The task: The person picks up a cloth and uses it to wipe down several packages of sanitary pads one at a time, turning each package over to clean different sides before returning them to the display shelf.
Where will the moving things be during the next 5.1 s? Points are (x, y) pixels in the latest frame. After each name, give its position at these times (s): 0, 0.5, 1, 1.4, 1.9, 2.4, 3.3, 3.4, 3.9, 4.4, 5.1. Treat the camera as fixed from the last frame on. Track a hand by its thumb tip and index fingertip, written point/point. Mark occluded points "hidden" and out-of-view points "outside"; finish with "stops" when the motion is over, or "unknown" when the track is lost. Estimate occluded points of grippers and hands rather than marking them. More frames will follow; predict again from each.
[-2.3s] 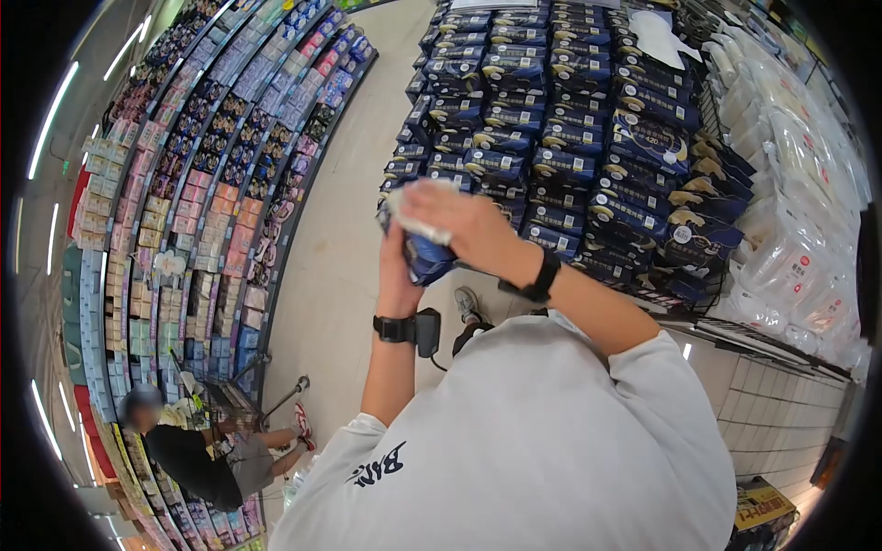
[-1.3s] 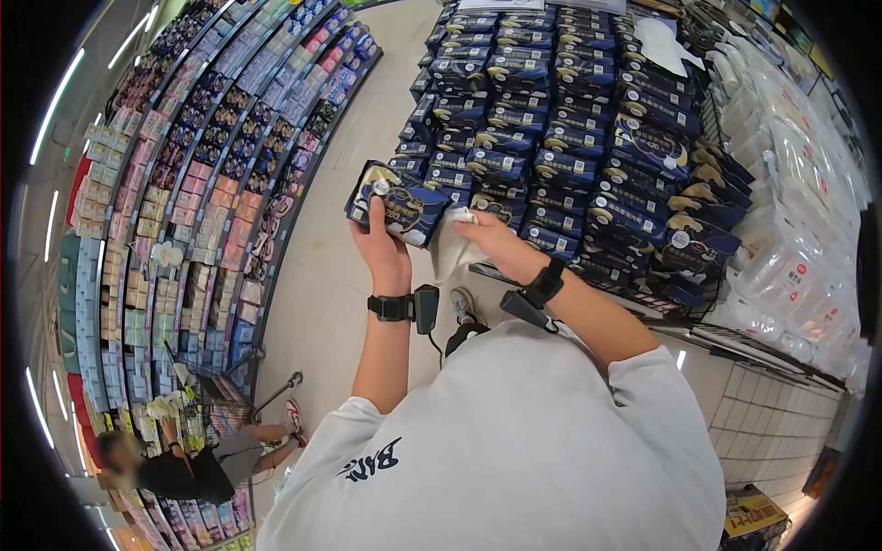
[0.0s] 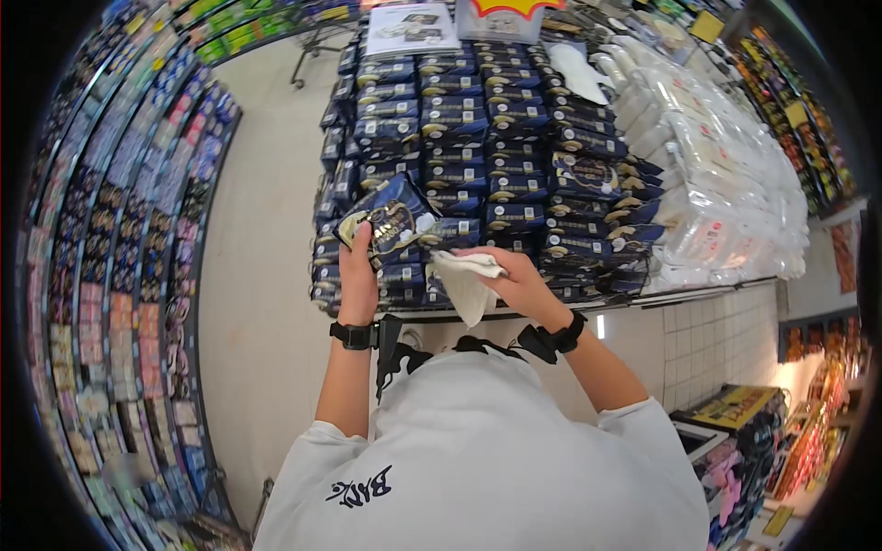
white cloth: (464, 282) (535, 190) (536, 167) (531, 164) (483, 206) (204, 314) (173, 194) (171, 186) (167, 149) (213, 116) (285, 85)
navy sanitary pad package: (389, 220) (524, 138) (541, 121) (541, 121) (431, 124) hidden hidden hidden hidden hidden hidden
left hand: (362, 225)/(375, 223) (503, 157)/(500, 130) (518, 132)/(525, 120) (511, 138)/(522, 121) (442, 193)/(435, 138) (198, 313)/(207, 301) (161, 198)/(178, 193) (159, 188)/(174, 183) (158, 157)/(175, 151) (209, 121)/(220, 121) (281, 78)/(289, 80)
right hand: (477, 275)/(459, 254) (543, 184)/(540, 165) (540, 168)/(538, 153) (535, 160)/(531, 149) (493, 197)/(484, 181) (193, 296)/(198, 286) (184, 181)/(189, 172) (182, 169)/(186, 170) (167, 142)/(173, 141) (210, 109)/(218, 108) (279, 90)/(297, 91)

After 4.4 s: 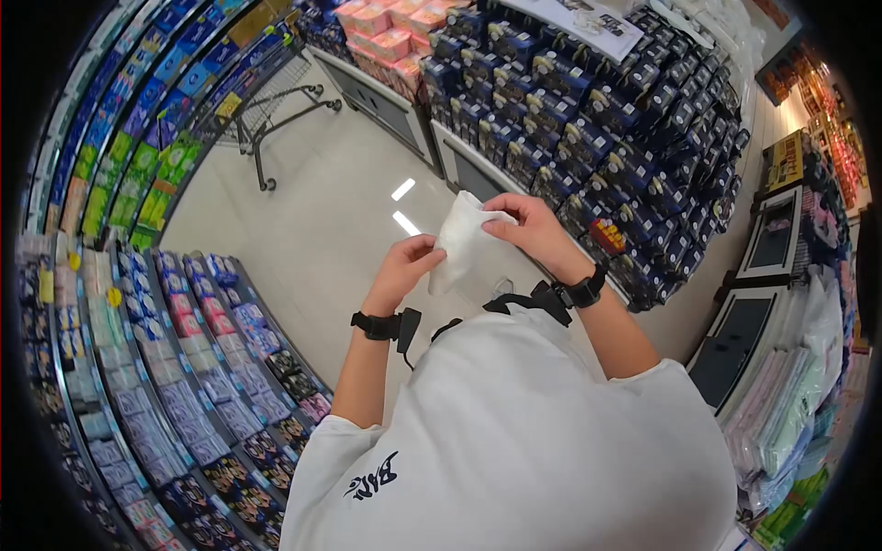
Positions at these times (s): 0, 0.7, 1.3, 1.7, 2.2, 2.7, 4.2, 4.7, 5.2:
white cloth: (460, 238) (539, 127) (520, 93) (558, 86) (628, 152) (653, 163) (510, 56) (527, 45) (530, 32)
navy sanitary pad package: hidden (628, 159) (628, 159) (628, 159) (628, 159) (628, 159) (498, 105) (517, 113) (521, 118)
left hand: (441, 253)/(446, 241) (525, 119)/(526, 118) (503, 73)/(515, 73) (537, 72)/(554, 79) (625, 134)/(631, 130) (605, 110)/(627, 93) (497, 44)/(505, 40) (507, 33)/(539, 55) (500, 39)/(531, 49)
right hand: (487, 224)/(483, 215) (558, 135)/(553, 127) (557, 98)/(541, 101) (558, 105)/(559, 82) (646, 161)/(624, 145) (656, 169)/(657, 160) (527, 78)/(511, 40) (523, 69)/(529, 28) (522, 54)/(516, 25)

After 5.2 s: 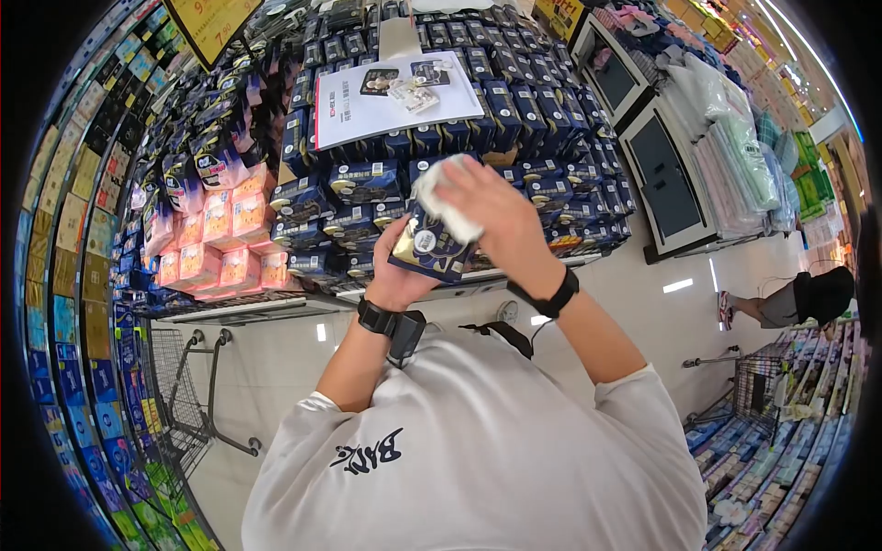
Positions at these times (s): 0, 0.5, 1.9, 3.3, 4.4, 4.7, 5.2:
white cloth: (448, 197) (414, 252) (417, 239) (405, 225) (430, 160) (408, 213) (448, 227)
navy sanitary pad package: (434, 240) (406, 214) (379, 231) (375, 213) (396, 230) (396, 236) (398, 201)
left hand: (397, 216)/(439, 202) (368, 216)/(413, 200) (347, 215)/(367, 183) (357, 205)/(377, 199) (373, 218)/(384, 205) (372, 215)/(393, 206) (368, 190)/(367, 186)
right hand: (461, 229)/(431, 203) (434, 270)/(404, 260) (440, 254)/(403, 235) (436, 239)/(399, 209) (442, 195)/(427, 149) (438, 226)/(402, 189) (450, 221)/(441, 201)

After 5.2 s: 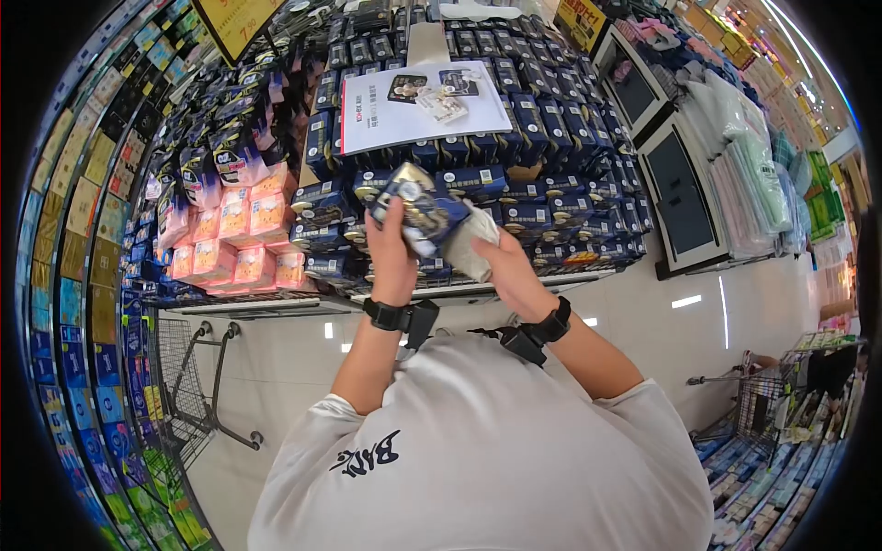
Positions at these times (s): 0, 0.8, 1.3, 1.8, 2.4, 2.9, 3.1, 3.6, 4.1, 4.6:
white cloth: (473, 242) (479, 228) (470, 215) (422, 239) (499, 217) (474, 212) (481, 266) (551, 251) (555, 196) (567, 190)
navy sanitary pad package: (420, 209) (410, 208) (436, 222) (417, 230) (454, 218) (447, 218) (440, 215) (523, 219) (539, 168) (535, 167)
left hand: (396, 201)/(393, 196) (407, 204)/(411, 195) (415, 212)/(438, 195) (385, 225)/(428, 203) (441, 223)/(434, 199) (439, 205)/(441, 199) (431, 205)/(420, 193) (517, 241)/(529, 200) (534, 181)/(546, 158) (538, 185)/(548, 164)
right hand: (476, 236)/(467, 216) (492, 243)/(474, 204) (478, 242)/(466, 199) (452, 257)/(418, 223) (484, 226)/(483, 196) (491, 244)/(476, 203) (498, 280)/(475, 252) (559, 249)/(556, 223) (562, 192)/(558, 176) (577, 184)/(564, 178)

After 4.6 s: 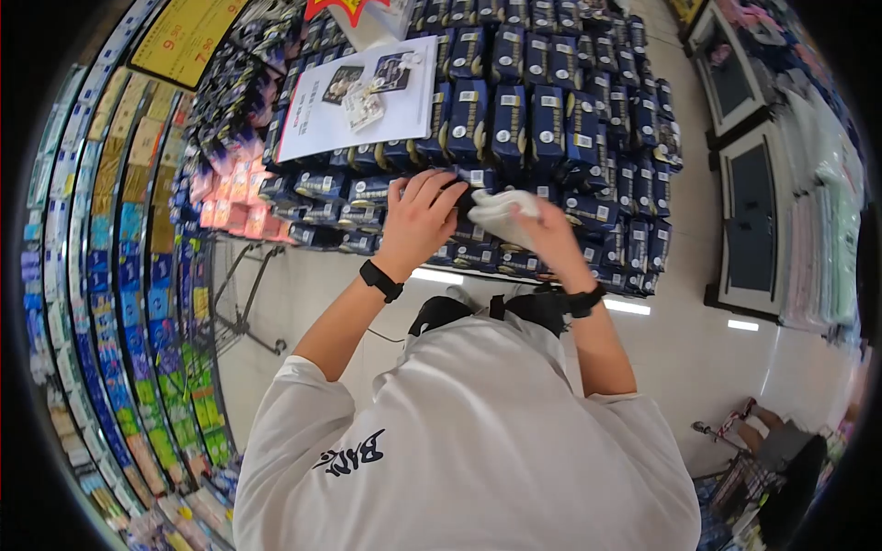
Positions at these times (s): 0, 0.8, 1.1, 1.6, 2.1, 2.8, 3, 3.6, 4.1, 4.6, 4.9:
white cloth: (502, 215) (445, 233) (434, 258) (437, 356) (523, 468) (481, 486) (509, 471) (481, 476) (488, 485) (456, 456) (452, 414)
navy sanitary pad package: (375, 191) (384, 198) (350, 213) (406, 295) (483, 404) (459, 411) (474, 401) (457, 448) (488, 438) (511, 424) (493, 375)
left hand: (446, 210)/(458, 186) (364, 215)/(356, 192) (337, 227)/(323, 189) (381, 268)/(389, 235) (489, 392)/(511, 383) (444, 421)/(456, 383) (451, 404)/(458, 379) (442, 427)/(485, 445) (473, 431)/(509, 440) (479, 404)/(516, 435) (462, 351)/(502, 390)
right hand: (512, 211)/(508, 196) (441, 241)/(443, 217) (422, 271)/(439, 244) (410, 345)/(450, 331) (503, 473)/(526, 466) (485, 491)/(486, 485) (493, 475)/(520, 469) (484, 478)/(476, 481) (490, 487)/(478, 488) (465, 468)/(454, 452) (444, 424)/(438, 406)

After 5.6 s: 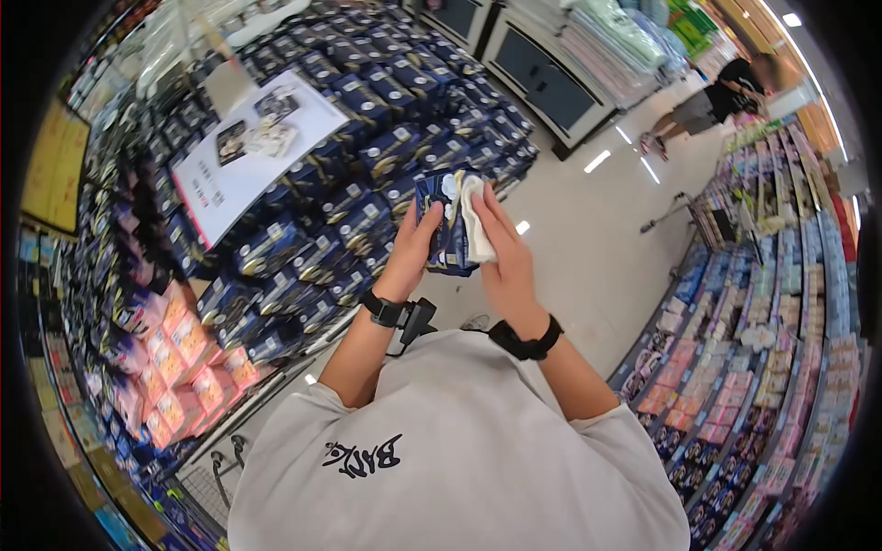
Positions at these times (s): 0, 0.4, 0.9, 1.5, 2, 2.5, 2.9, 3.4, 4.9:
white cloth: (475, 220) (369, 265) (359, 241) (332, 315) (331, 293) (364, 228) (359, 264) (403, 252) (421, 206)
navy sanitary pad package: (448, 222) (356, 243) (336, 254) (317, 253) (310, 262) (354, 272) (339, 232) (303, 248) hidden
left hand: (438, 205)/(438, 189) (327, 235)/(351, 224) (294, 252)/(308, 231) (281, 257)/(324, 235) (270, 257)/(309, 234) (323, 250)/(345, 225) (296, 225)/(345, 211) (272, 238)/(300, 204) (346, 206)/(345, 178)
right hand: (500, 244)/(486, 189) (405, 266)/(356, 244) (372, 272)/(346, 224) (356, 317)/(319, 305) (352, 301)/(320, 294) (388, 235)/(352, 210) (374, 282)/(347, 276) (410, 258)/(388, 237) (436, 219)/(423, 202)

